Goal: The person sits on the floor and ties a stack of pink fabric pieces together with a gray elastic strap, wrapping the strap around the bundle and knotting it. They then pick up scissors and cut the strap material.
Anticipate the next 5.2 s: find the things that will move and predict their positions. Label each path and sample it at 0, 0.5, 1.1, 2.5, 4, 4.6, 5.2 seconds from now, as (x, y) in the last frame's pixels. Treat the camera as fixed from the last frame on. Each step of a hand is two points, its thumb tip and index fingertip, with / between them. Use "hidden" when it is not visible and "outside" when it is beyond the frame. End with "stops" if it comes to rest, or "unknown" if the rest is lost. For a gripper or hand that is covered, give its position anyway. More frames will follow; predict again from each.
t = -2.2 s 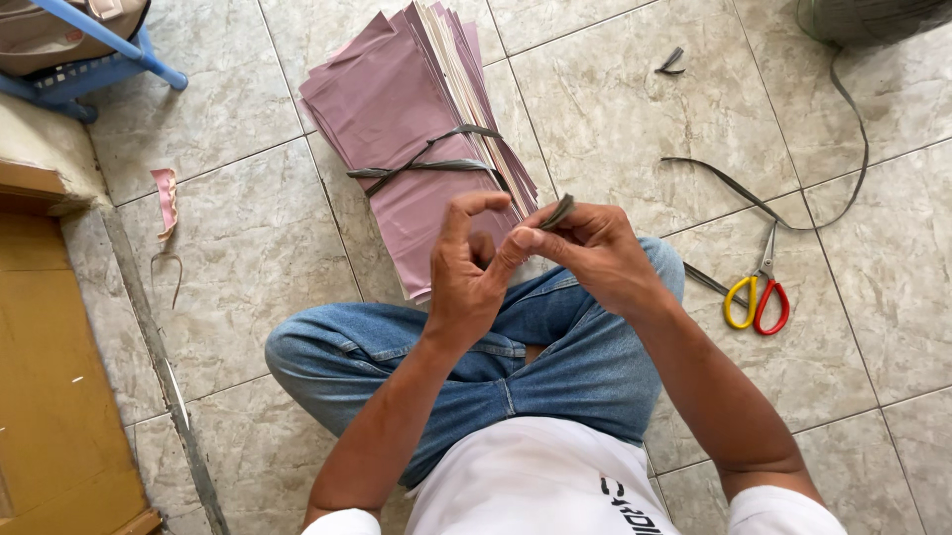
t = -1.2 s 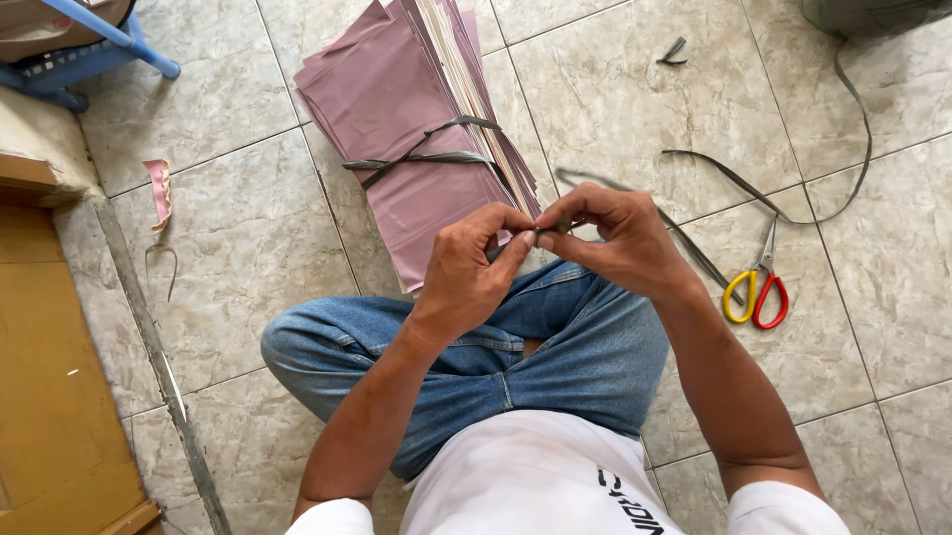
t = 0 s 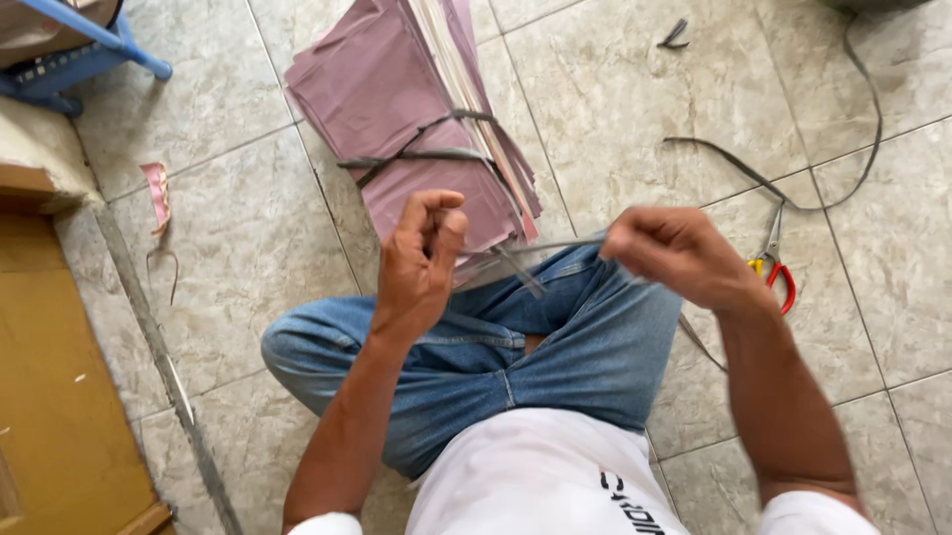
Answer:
stack of pink fabric pieces: (409, 137) (409, 137) (409, 137) (409, 137) (429, 141) (433, 137) (444, 129)
gray elastic strap: (513, 250) (541, 219) (631, 208) (434, 156) (433, 173) (433, 173) (449, 197)
left hand: (472, 218)/(474, 214) (469, 213)/(473, 253) (416, 248)/(410, 224) (402, 171)/(381, 148) (370, 172)/(388, 172) (393, 176)/(412, 180) (402, 170)/(423, 175)
right hand: (604, 250)/(594, 245) (620, 85)/(609, 128) (916, 152)/(909, 171) (481, 153)/(483, 141) (507, 116)/(508, 112) (519, 113)/(518, 113) (515, 127)/(515, 116)

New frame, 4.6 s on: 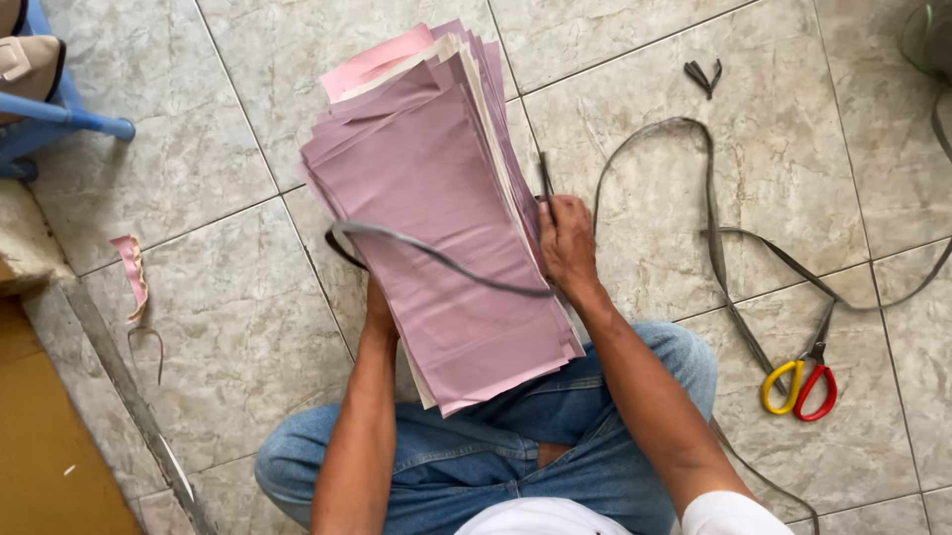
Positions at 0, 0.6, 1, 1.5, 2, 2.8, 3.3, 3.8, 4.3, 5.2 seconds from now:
stack of pink fabric pieces: (439, 220) (452, 214) (457, 213) (449, 220) (466, 233) (468, 196) (463, 206) stops
gray elastic strap: (439, 257) (457, 281) (458, 273) (538, 401) (507, 408) (507, 408) (475, 407) (363, 253) (317, 277) (500, 234)
left hand: (394, 245)/(415, 243) (403, 241)/(427, 238) (398, 229)/(423, 227) (392, 284)/(419, 269) (339, 251)/(392, 221) (404, 196)/(427, 183) (418, 261)/(419, 252) (370, 268)/(363, 264) (306, 225)/(315, 243) (531, 229)/(518, 233)
right hand: (538, 196)/(537, 190) (533, 208)/(533, 191) (553, 199)/(542, 195) (609, 258)/(594, 260) (541, 193)/(538, 176) (521, 198)/(519, 180) (562, 204)/(575, 169) (630, 168)/(640, 171) (735, 119)/(625, 140) (488, 209)/(482, 189)

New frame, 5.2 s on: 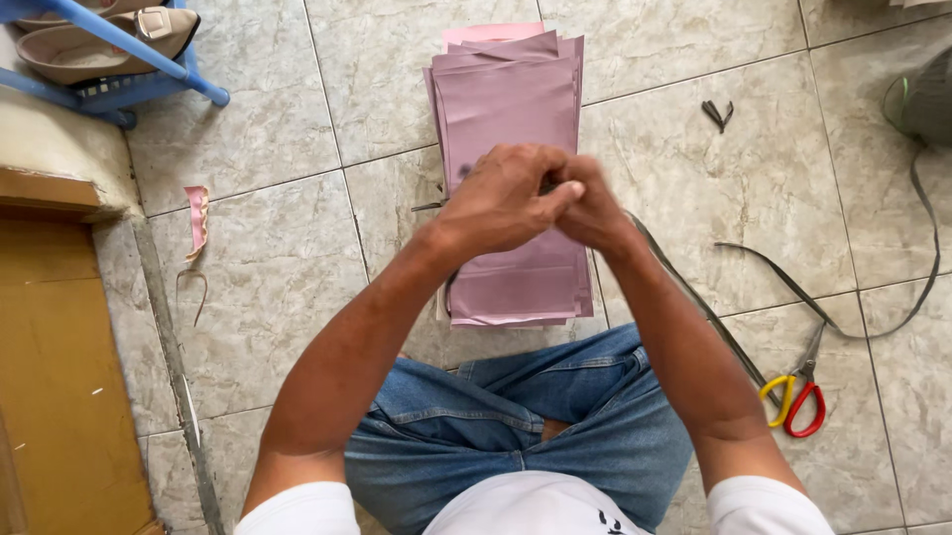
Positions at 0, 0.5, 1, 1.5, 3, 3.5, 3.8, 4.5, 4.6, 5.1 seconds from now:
gray elastic strap: (547, 187) (524, 227) (512, 214) (509, 212) (479, 184) (483, 186) (484, 180) (517, 187) (516, 189) (458, 185)
left hand: (574, 184)/(560, 191) (498, 184)/(483, 225) (482, 183)/(487, 207) (482, 184)/(486, 206) (480, 182)/(483, 194) (500, 178)/(501, 189) (477, 172)/(488, 164) (470, 155)/(476, 185) (471, 155)/(468, 185) (491, 159)/(478, 181)
right hand: (532, 183)/(528, 167) (520, 239)/(509, 231) (560, 209)/(583, 181) (561, 116)/(586, 112) (501, 152)/(508, 177) (505, 186)/(500, 165) (497, 197)/(496, 181) (560, 139)/(566, 191) (571, 142)/(578, 191) (468, 162)/(490, 160)

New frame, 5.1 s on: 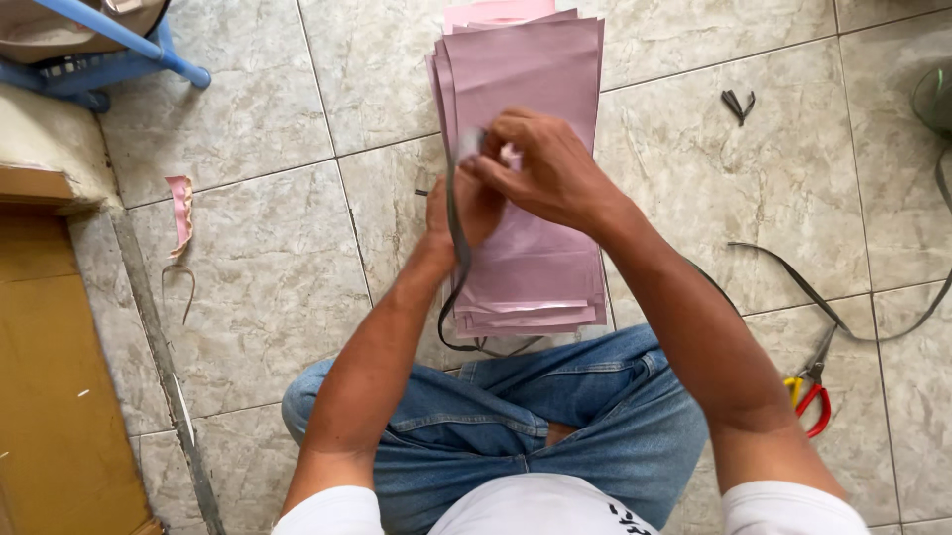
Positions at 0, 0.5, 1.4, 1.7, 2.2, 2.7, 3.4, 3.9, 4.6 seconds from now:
gray elastic strap: (464, 186) (484, 180) (475, 184) (478, 181) (507, 188) (484, 191) (489, 190) (500, 191) (520, 191)
left hand: (497, 153)/(482, 176) (480, 142)/(481, 191) (457, 143)/(463, 167) (467, 150)/(458, 168) (488, 185)/(482, 185) (485, 178)/(481, 190) (500, 181)/(495, 185) (437, 210)/(442, 176) (443, 202)/(446, 197)
right hand: (477, 163)/(500, 160) (483, 207)/(485, 192) (489, 192)/(492, 191) (493, 183)/(494, 168) (495, 177)/(495, 176) (501, 210)/(512, 171) (511, 193)/(523, 184) (617, 185)/(616, 160) (597, 210)/(592, 198)

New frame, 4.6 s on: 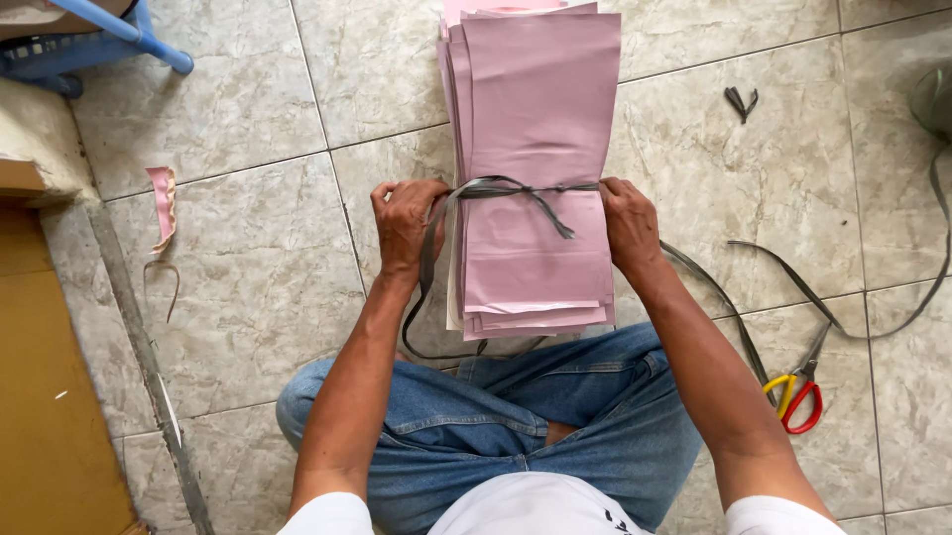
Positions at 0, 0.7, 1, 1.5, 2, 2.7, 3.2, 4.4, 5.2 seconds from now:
stack of pink fabric pieces: (533, 171) (533, 171) (533, 171) (533, 171) (533, 171) (518, 199) (531, 215) (570, 269) (560, 286)
gray elastic strap: (521, 187) (526, 190) (517, 189) (506, 192) (500, 211) (515, 137) (512, 157) (606, 213) (549, 252)
left hand: (442, 198)/(445, 193) (461, 168)/(460, 176) (436, 171)/(444, 196) (418, 154)/(438, 187) (520, 229)/(509, 232) (463, 62)/(487, 66) (451, 78)/(493, 83) (545, 59)/(597, 100) (551, 139)/(566, 166)
right hand: (597, 207)/(592, 194) (557, 215)/(560, 203) (543, 205)/(545, 199) (534, 196)/(536, 212) (517, 352)/(504, 323) (731, 62)/(728, 52) (627, 141)/(616, 117) (635, 64)/(619, 87) (575, 98)/(568, 102)

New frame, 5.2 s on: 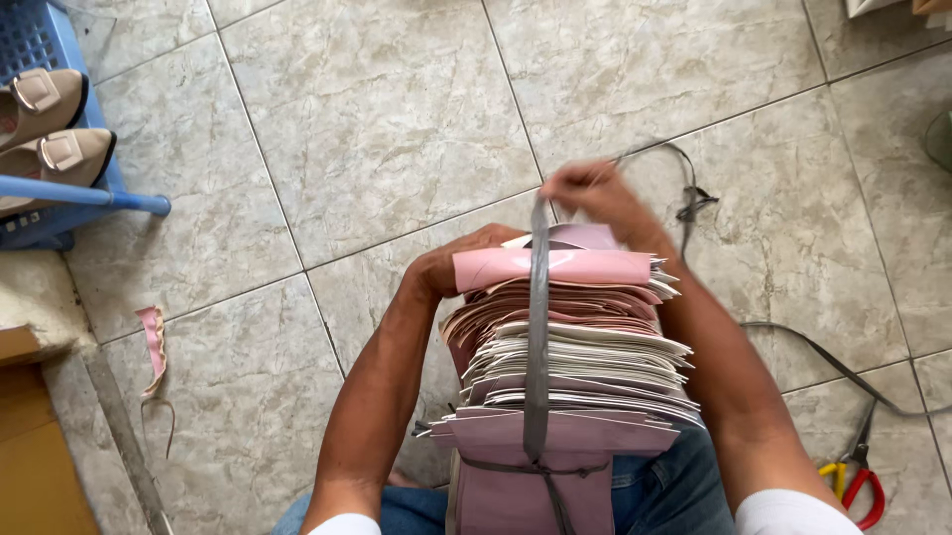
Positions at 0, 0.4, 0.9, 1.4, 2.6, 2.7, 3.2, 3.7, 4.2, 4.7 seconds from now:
stack of pink fabric pieces: (558, 386) (489, 402) (484, 384) (484, 371) (506, 334) (510, 332) (499, 345) (500, 332) (482, 338) (473, 364)
gray elastic strap: (538, 357) (447, 402) (472, 378) (481, 388) (490, 310) (495, 310) (495, 330) (500, 330) (473, 351) (453, 436)
left hand: (518, 253)/(541, 269) (404, 287)/(428, 272) (336, 298)/(369, 285) (426, 385)/(460, 373) (508, 385)/(542, 382) (506, 387)/(539, 384) (368, 208)/(382, 206) (332, 296)/(340, 296) (326, 361)/(332, 363) (617, 389)/(591, 322)
right hand: (543, 194)/(538, 196) (521, 288)/(511, 268) (498, 272)/(502, 281) (515, 275)/(517, 299) (547, 405)/(545, 381) (558, 430)/(556, 402) (567, 457)/(574, 418) (605, 356)/(599, 337) (687, 363)/(679, 367) (729, 413)/(720, 444)

